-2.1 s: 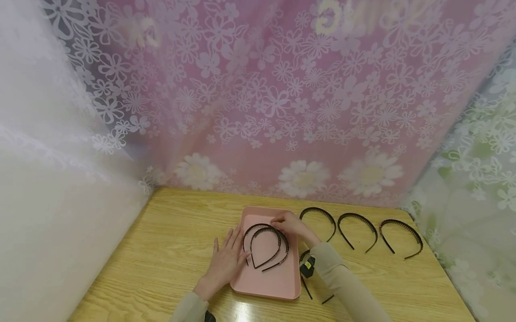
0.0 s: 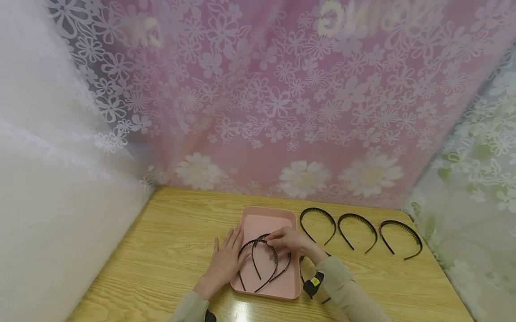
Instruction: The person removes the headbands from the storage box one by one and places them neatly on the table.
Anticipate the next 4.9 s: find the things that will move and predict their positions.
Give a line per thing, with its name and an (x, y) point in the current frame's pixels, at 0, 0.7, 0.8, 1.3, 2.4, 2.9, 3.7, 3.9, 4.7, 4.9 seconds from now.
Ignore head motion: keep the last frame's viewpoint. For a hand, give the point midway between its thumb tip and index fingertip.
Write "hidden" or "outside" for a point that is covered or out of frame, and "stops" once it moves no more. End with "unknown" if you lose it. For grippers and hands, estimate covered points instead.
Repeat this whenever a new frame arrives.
black toothed headband: (258, 263) (270, 254) (272, 252) (281, 251) (301, 248) (313, 252) (338, 258) (347, 261) (364, 271) (367, 274)
right hand: (272, 240) (285, 232) (287, 230) (297, 227) (316, 227) (327, 230) (353, 238) (359, 241) (373, 249) (375, 252)

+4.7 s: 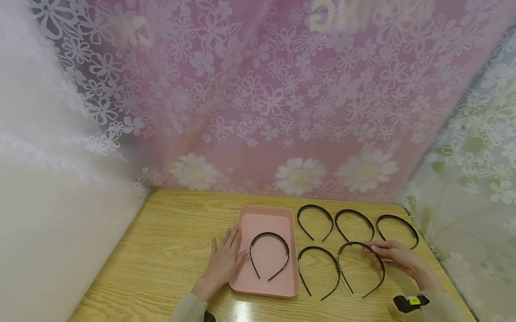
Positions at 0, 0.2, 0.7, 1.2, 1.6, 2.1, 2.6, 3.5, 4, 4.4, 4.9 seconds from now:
right hand: (370, 244) (372, 247) (375, 252) (376, 252) (374, 250) (376, 249) (378, 231) (357, 217) (333, 215) (314, 212) (290, 219)

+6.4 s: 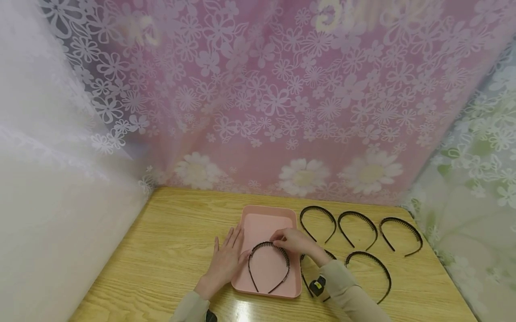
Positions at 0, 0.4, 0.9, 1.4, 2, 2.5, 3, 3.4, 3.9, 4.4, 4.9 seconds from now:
black toothed headband: (268, 265) (269, 264) (270, 263) (277, 254) (284, 247) (293, 243) (302, 242) (310, 243) (323, 244) (339, 245) (356, 247)
right hand: (278, 241) (279, 240) (282, 240) (291, 232) (299, 225) (308, 222) (317, 222) (323, 223) (336, 224) (352, 224) (368, 226)

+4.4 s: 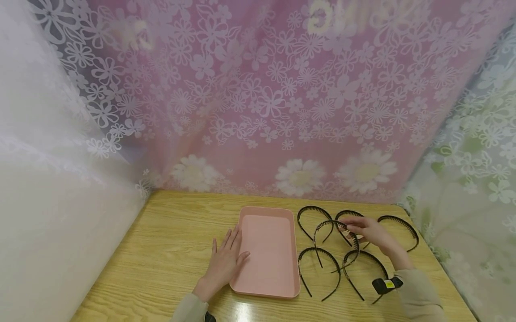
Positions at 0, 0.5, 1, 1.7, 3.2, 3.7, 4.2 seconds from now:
black toothed headband: (336, 244) (352, 246) (363, 249) (384, 249) (420, 276) (418, 279) hidden
right hand: (348, 222) (364, 225) (374, 228) (393, 228) (420, 250) (416, 250) unknown

